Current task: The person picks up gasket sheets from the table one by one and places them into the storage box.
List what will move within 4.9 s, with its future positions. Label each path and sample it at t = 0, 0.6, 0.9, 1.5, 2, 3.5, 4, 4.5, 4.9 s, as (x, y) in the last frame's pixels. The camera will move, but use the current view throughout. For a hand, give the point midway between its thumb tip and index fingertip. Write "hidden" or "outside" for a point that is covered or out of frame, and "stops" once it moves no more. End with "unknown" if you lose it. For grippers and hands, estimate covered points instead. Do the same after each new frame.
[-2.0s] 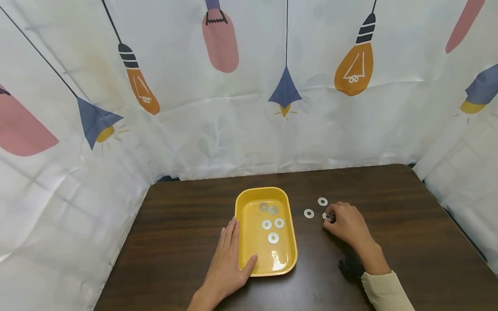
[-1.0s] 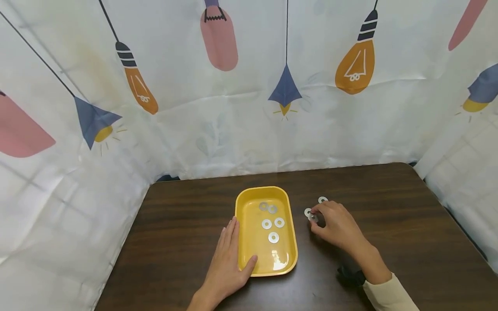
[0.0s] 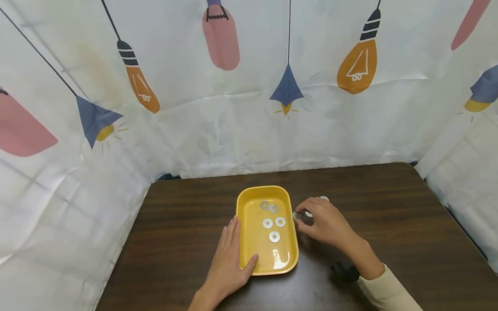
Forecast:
silver ring gasket: (297, 215) (290, 213) (286, 215) (277, 217) (275, 218) (282, 245) stops
right hand: (291, 220) (283, 217) (278, 219) (270, 220) (267, 222) (285, 213) (292, 210) (296, 212) (298, 214)

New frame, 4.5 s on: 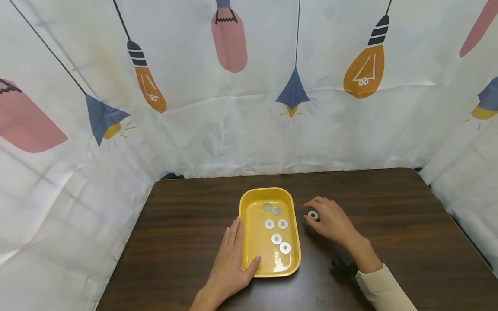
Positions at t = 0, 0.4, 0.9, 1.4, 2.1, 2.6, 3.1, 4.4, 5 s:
right hand: (299, 215) (301, 216) (305, 216) (306, 218) (308, 220) (309, 221) stops

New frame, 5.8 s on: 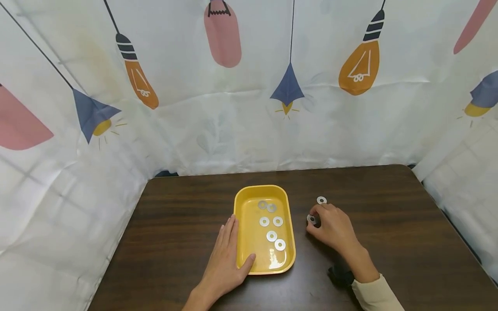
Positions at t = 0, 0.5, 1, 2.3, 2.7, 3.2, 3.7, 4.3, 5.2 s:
silver ring gasket: (311, 219) (310, 217) (309, 216) (297, 217) (290, 215) (286, 214) (282, 213) (273, 215) (263, 222)
right hand: (306, 222) (305, 221) (303, 220) (289, 220) (282, 219) (279, 218) (275, 217) (266, 219) (255, 226)

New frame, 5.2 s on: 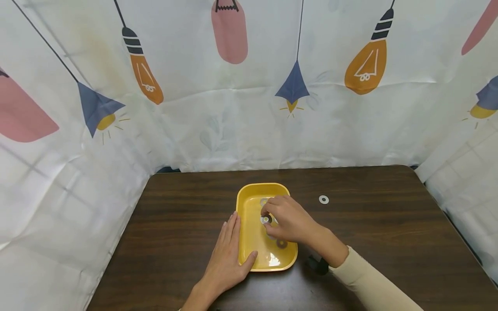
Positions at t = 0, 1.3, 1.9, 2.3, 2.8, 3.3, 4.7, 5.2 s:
silver ring gasket: (265, 219) (263, 232) stops
right hand: (258, 224) (269, 215) (277, 212) (285, 209) (300, 206) (306, 205) (313, 203) (314, 205)

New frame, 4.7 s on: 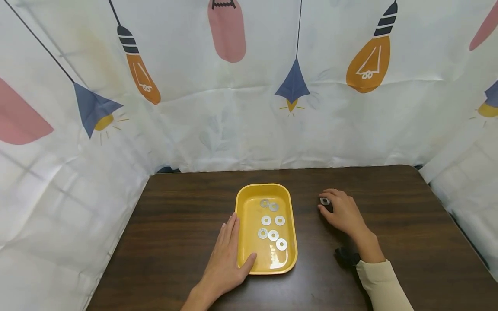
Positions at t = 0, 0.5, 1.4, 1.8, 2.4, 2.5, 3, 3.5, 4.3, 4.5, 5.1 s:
right hand: (314, 204) (315, 206) (318, 210) stops

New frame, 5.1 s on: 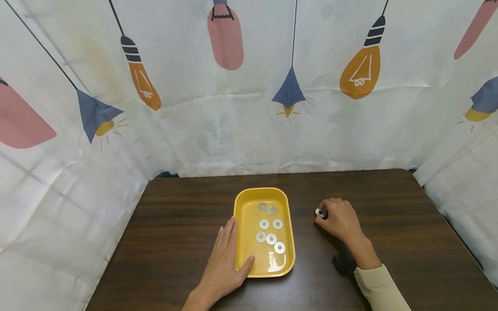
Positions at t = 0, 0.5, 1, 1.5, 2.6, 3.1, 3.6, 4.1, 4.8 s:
silver ring gasket: (320, 212) (319, 211) (318, 212) (313, 211) (300, 213) (294, 211) (286, 211) (278, 210) (271, 209)
right hand: (314, 215) (313, 215) (311, 215) (308, 214) (292, 217) (286, 215) (278, 215) (270, 214) (261, 213)

